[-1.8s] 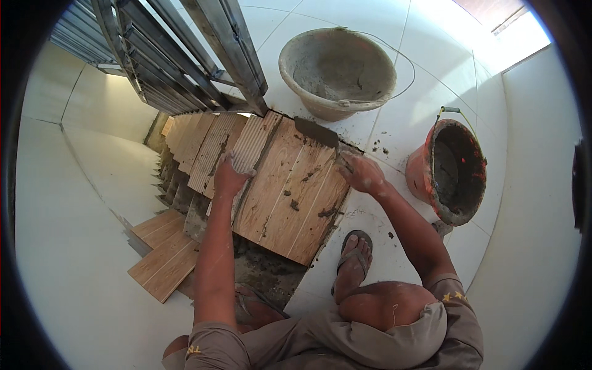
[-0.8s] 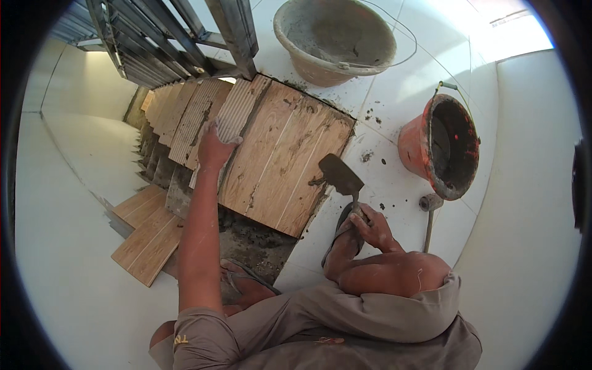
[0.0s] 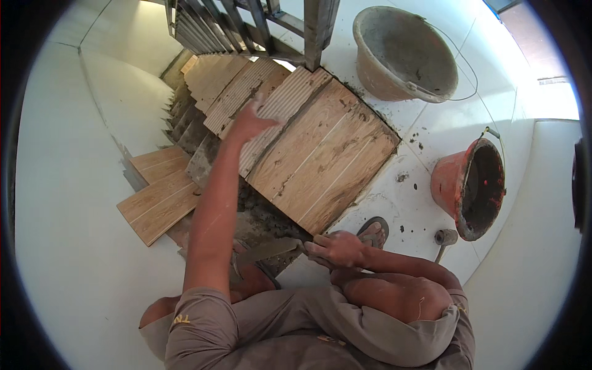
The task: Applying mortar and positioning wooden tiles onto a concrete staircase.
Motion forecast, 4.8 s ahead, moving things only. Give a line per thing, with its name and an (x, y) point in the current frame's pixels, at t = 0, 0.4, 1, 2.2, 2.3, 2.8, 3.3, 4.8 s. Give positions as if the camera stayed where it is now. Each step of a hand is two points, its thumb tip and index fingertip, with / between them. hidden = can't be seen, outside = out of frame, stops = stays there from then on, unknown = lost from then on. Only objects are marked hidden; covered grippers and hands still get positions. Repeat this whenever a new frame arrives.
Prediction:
steel trowel with wooden handle: (290, 244) (296, 236) (291, 237) (286, 221) (330, 203) (482, 226) (483, 216) (490, 210)
left hand: (279, 124)/(258, 95) (268, 145)/(250, 111) (266, 152)/(249, 114) (268, 145)/(249, 110) (267, 145)/(245, 110) (264, 143)/(243, 109) (268, 143)/(248, 108) (290, 134)/(257, 102)
right hand: (317, 257)/(312, 245) (322, 253)/(318, 240) (317, 253)/(318, 242) (325, 236)/(323, 223) (350, 238)/(348, 228) (472, 267)/(483, 257) (499, 236)/(500, 230) (305, 135)/(320, 108)

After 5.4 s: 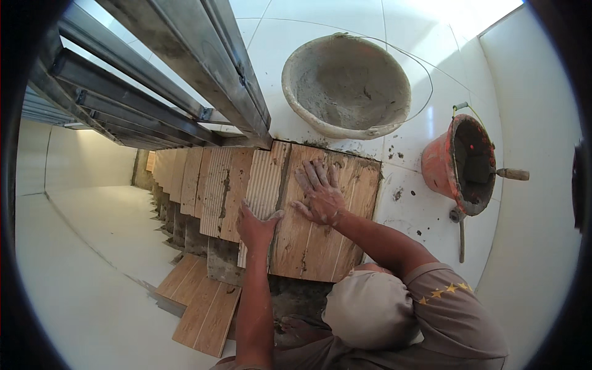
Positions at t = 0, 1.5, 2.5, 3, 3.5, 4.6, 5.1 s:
left hand: (280, 215)/(240, 203) (274, 212)/(238, 200) (277, 212)/(240, 196) (302, 217)/(267, 198) (327, 230)/(290, 206) (331, 229)/(291, 205) (325, 230)/(288, 207)
right hand: (294, 205)/(299, 172) (290, 204)/(296, 171) (300, 204)/(295, 171) (300, 202)/(297, 167) (303, 200)/(299, 165) (308, 197)/(303, 166) (302, 201)/(298, 167)

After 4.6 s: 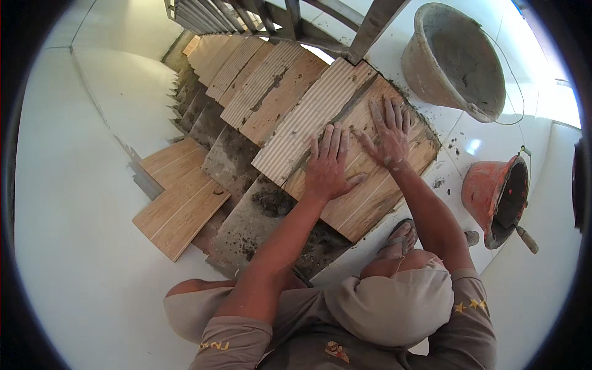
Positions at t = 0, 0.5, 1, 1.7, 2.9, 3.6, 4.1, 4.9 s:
left hand: (367, 176)/(343, 129) (359, 174)/(339, 130) (355, 174)/(336, 129) (352, 175)/(334, 130) unknown
right hand: (360, 133)/(373, 101) (353, 133)/(368, 99) (350, 133)/(368, 100) (371, 138)/(400, 120) (371, 136)/(400, 118) (372, 138)/(400, 119) (373, 140)/(400, 121) (363, 131)/(386, 106)

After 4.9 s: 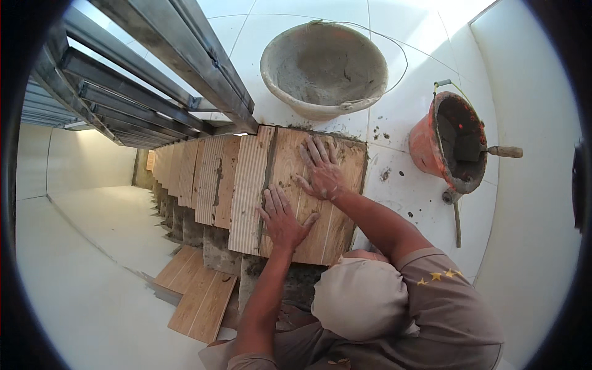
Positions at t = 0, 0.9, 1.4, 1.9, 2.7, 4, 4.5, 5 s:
left hand: (318, 216)/(279, 190) (327, 209)/(291, 179) (325, 209)/(289, 179) unknown

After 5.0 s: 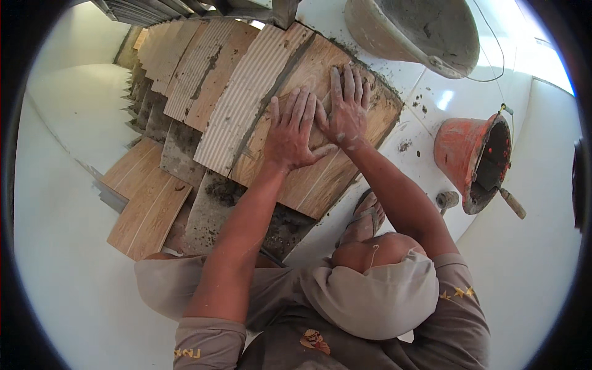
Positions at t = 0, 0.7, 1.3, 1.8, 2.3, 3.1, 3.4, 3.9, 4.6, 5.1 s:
left hand: (335, 147)/(312, 94) (325, 165)/(293, 117) unknown
right hand: (317, 101)/(337, 68) (318, 100)/(337, 69) (319, 98)/(338, 67) (316, 102)/(337, 69) (314, 103)/(336, 69) (312, 103)/(337, 67) (312, 107)/(337, 71) stops

